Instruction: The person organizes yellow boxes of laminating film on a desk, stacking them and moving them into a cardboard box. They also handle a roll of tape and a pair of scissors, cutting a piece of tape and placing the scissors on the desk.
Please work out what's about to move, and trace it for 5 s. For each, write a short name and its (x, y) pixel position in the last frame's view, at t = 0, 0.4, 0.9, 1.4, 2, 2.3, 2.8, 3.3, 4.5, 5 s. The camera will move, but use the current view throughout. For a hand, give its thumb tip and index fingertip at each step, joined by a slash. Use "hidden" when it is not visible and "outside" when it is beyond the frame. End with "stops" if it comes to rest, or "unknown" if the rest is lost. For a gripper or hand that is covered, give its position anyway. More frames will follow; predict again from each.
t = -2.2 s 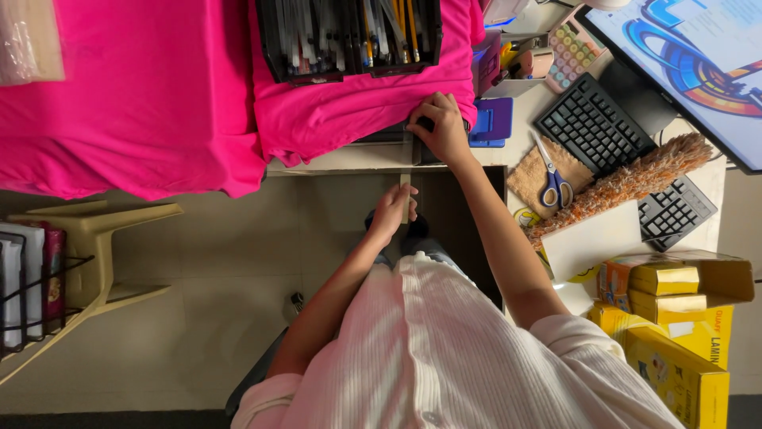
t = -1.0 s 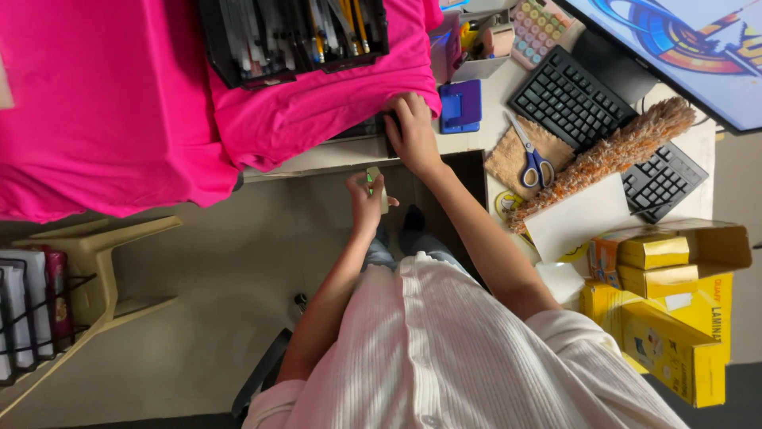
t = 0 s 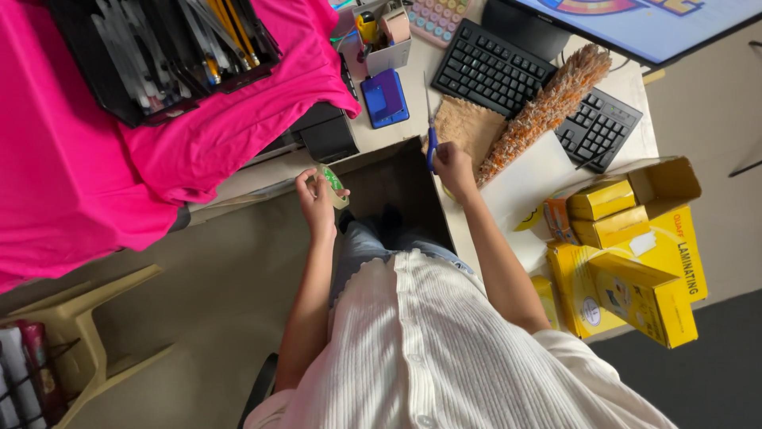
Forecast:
roll of clear tape: (333, 186) (331, 191) (329, 197) (331, 199) (329, 213) (292, 204) (257, 179) (210, 129) (316, 165) (329, 172)
blue-handled scissors: (431, 129) (368, 167) (371, 163) (353, 157) (353, 158) (310, 154) (245, 147) (228, 85) (312, 97) (306, 117)
left hand: (322, 177)/(316, 170) (318, 179)/(316, 174) (318, 179)/(320, 177) (317, 180)/(321, 177) (317, 193)/(321, 192) (271, 190)/(266, 189) (230, 174)/(219, 174) (207, 115)/(179, 106) (321, 159)/(318, 146) (336, 167)/(331, 153)
right hand: (434, 155)/(437, 153) (389, 187)/(391, 172) (397, 168)/(400, 165) (382, 153)/(381, 158) (383, 153)/(384, 157) (344, 169)/(339, 150) (293, 138)/(279, 124) (286, 87)/(275, 69) (330, 132)/(337, 118) (330, 148)/(333, 127)

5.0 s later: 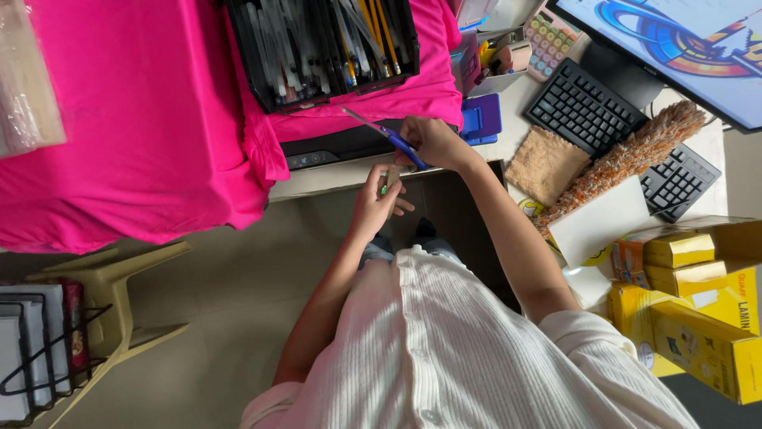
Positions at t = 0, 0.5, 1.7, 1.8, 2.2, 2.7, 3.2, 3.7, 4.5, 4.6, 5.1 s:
roll of clear tape: (392, 187) (399, 197) (392, 193) (392, 194) (389, 199) (386, 203) (391, 204) (393, 205) (376, 203) (378, 201) (384, 188)
blue-handled scissors: (391, 135) (379, 129) (369, 125) (370, 125) (370, 127) (398, 140) (437, 178) (424, 174) (413, 171) (403, 152) (383, 137)
left hand: (400, 183)/(397, 169) (397, 170)/(395, 164) (392, 166)/(397, 164) (393, 166)/(397, 166) (393, 182)/(386, 167) (387, 188)/(391, 185) (386, 188)/(393, 190) (387, 187)/(395, 190) (377, 190)/(383, 190) (379, 185)/(386, 184) (400, 190)/(392, 168)
right hand: (397, 164)/(405, 144) (407, 137)/(401, 118) (399, 133)/(395, 113) (399, 131)/(395, 112) (398, 134)/(395, 116) (425, 149)/(422, 131) (451, 202)/(465, 183) (437, 190)/(457, 184) (425, 197)/(429, 185) (409, 185)/(412, 167) (389, 159)/(395, 144)

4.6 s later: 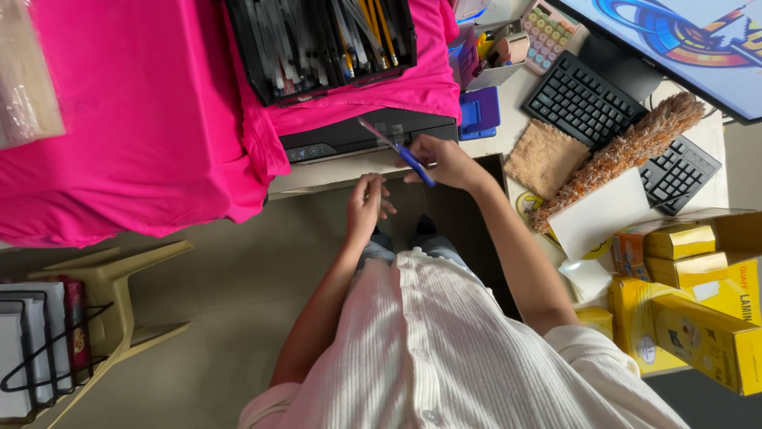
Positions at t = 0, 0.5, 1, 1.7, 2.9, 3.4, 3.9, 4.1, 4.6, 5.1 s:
roll of clear tape: (376, 198) (384, 185) (391, 187) (384, 188) (394, 197) (382, 208) (444, 221) (488, 205) (523, 181) (520, 168)
blue-handled scissors: (400, 149) (382, 134) (384, 106) (368, 106) (424, 170) (423, 180) (483, 227) (521, 211) (547, 186) (537, 182)
left hand: (377, 182)/(384, 181) (398, 187)/(390, 164) (399, 178)/(394, 167) (391, 173)/(389, 166) (390, 177)/(395, 175) (389, 201)/(390, 195) (460, 229)/(462, 211) (523, 212)/(521, 201) (568, 199)/(565, 169) (576, 208)/(592, 194)
right hand: (406, 182)/(410, 163) (386, 156)/(393, 140) (394, 120)/(401, 102) (393, 119)/(391, 96) (439, 188)/(454, 174) (436, 196)/(448, 188) (502, 250)/(514, 245) (545, 241)/(555, 244) (562, 227)/(580, 210) (564, 218)/(578, 200)

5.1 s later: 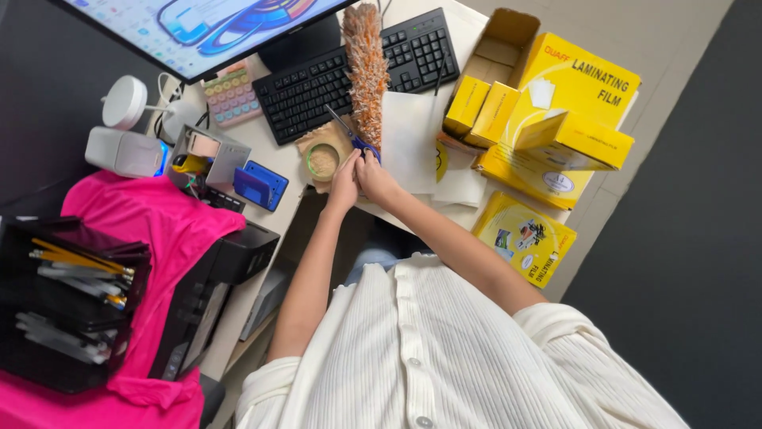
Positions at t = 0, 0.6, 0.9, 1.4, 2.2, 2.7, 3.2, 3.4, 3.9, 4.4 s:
blue-handled scissors: (356, 139) (354, 141) (352, 154) stops
strip of clear tape: hidden hidden hidden hidden (157, 337) (139, 339) (100, 344) (151, 338) (353, 299) (503, 229)
left hand: (359, 169)/(359, 148) (364, 170)/(359, 152) (340, 187)/(337, 174) (234, 286)/(229, 275) (145, 349)/(147, 331) (137, 345)/(145, 330) (76, 351)/(110, 327) (134, 330)/(143, 320) (335, 290)/(333, 272) (491, 218)/(489, 213)
right hand: (366, 177)/(361, 156) (367, 179)/(362, 161) (347, 196)/(337, 178) (246, 291)/(228, 286) (172, 319)/(165, 309) (150, 323)/(143, 325) (108, 352)/(109, 354) (161, 346)/(162, 345) (365, 312)/(369, 312) (515, 247)/(519, 250)

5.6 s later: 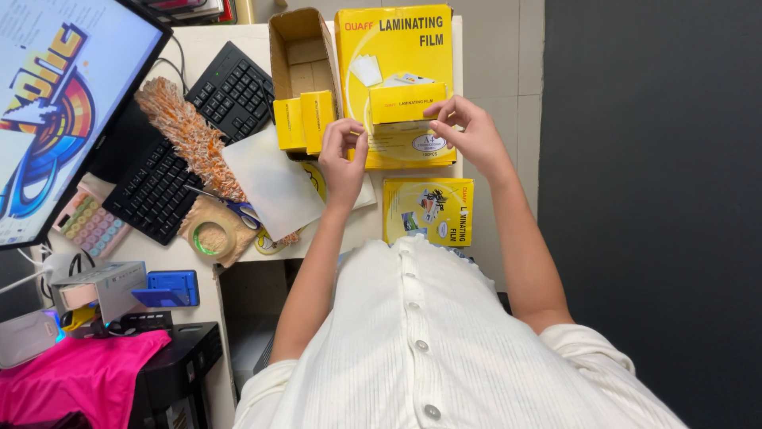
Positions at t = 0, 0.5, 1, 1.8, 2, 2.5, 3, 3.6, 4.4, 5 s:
strip of clear tape: (395, 126) (409, 135) (426, 160) (408, 125) (407, 124) (408, 121) (407, 123) (406, 119) stops
left hand: (364, 134)/(360, 131) (394, 150)/(394, 129) (401, 160)/(410, 153) (389, 127)/(383, 131) (389, 125)/(382, 129) (387, 124)/(382, 127) (385, 127)/(383, 126) (384, 122)/(378, 123) stops
right hand: (433, 126)/(443, 127) (434, 151)/(444, 154) (444, 167)/(448, 164) (431, 122)/(437, 123) (431, 120)/(435, 121) (430, 118)/(435, 119) stops

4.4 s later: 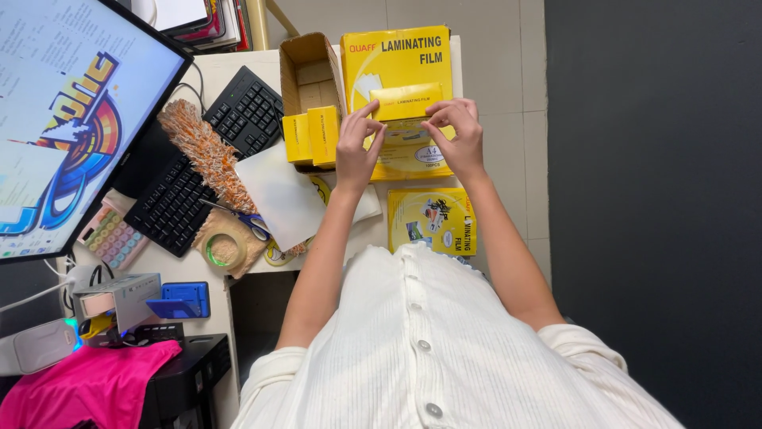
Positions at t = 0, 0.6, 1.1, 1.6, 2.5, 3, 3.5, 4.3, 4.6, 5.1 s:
left hand: (383, 128)/(379, 127) (383, 127)/(378, 127) (383, 127)/(376, 128) (390, 137)/(383, 122) (391, 136)/(385, 128) (391, 136)/(382, 129) (391, 139)/(388, 125) (400, 135)/(388, 111) (392, 132)/(389, 114) (380, 121)/(387, 113)
right hand: (425, 124)/(431, 123) (425, 121)/(434, 123) (427, 120)/(435, 123) (426, 128)/(436, 128) (404, 147)/(425, 94) (402, 138)/(411, 91) (413, 137)/(422, 121) (413, 134)/(428, 107) (425, 131)/(425, 104) (432, 140)/(438, 132)

